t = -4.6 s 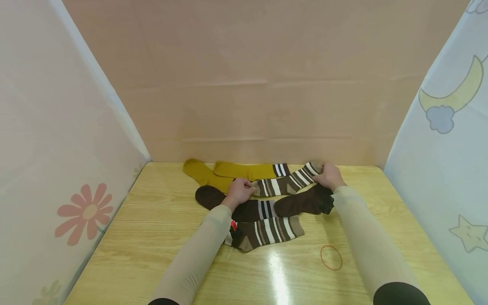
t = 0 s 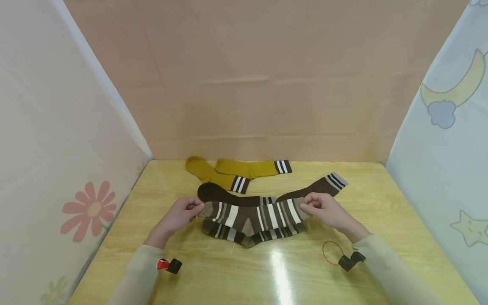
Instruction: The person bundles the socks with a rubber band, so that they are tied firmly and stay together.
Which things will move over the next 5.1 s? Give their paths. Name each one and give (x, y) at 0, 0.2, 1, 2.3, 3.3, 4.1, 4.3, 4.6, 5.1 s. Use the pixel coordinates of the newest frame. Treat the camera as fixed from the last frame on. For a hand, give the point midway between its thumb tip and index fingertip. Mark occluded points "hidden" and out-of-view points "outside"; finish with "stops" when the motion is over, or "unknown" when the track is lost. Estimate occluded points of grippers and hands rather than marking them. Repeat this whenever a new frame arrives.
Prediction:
brown and white striped sock: (251, 218) (250, 220) (250, 228) stops
left hand: (205, 210) (205, 212) (207, 222) (206, 227) (213, 213) (207, 195) (205, 193) stops
right hand: (308, 210) (307, 212) (305, 222) (303, 220) (311, 211) (294, 203) (288, 201) (282, 199) (277, 197)

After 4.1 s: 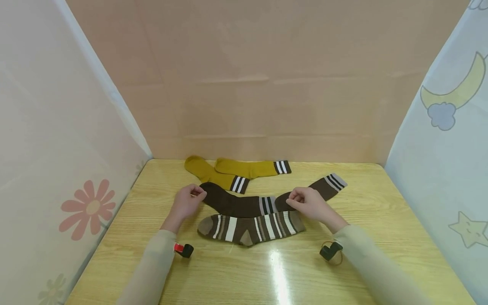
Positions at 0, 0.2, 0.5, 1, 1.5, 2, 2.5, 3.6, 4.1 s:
left hand: (206, 195) (204, 192) (201, 190) (202, 189) (203, 190) (203, 191) (203, 191) (199, 189) (196, 188)
right hand: (294, 204) (287, 201) (281, 199) (276, 197) (275, 200) (274, 202) (275, 202) (277, 192) (275, 187)

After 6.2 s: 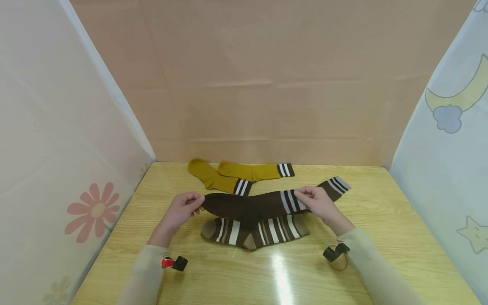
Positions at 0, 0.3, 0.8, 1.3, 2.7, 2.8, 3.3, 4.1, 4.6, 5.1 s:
dark brown sock with gray cuff: (250, 208) (252, 212) (253, 218) (252, 228) (252, 231) (252, 231) (252, 231) (253, 231) (253, 231) (257, 232)
left hand: (206, 202) (207, 208) (207, 214) (207, 222) (209, 230) (209, 230) (207, 229) (208, 231) (207, 231) (207, 224)
right hand: (300, 196) (303, 200) (304, 209) (303, 214) (305, 222) (304, 222) (304, 226) (305, 226) (306, 226) (310, 220)

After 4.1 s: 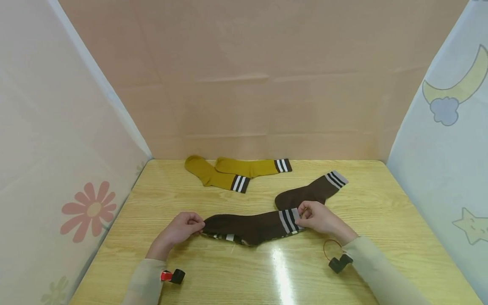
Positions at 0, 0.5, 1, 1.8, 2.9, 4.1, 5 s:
left hand: (206, 229) (205, 229) (205, 221) (241, 206) (277, 210) stops
right hand: (302, 221) (303, 221) (308, 215) (325, 193) (343, 178) (342, 181) (341, 183)

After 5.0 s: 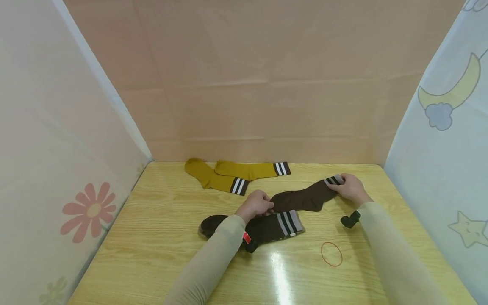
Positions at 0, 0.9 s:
dark brown sock with gray cuff: (309, 198) (299, 197)
left hand: (276, 210) (264, 201)

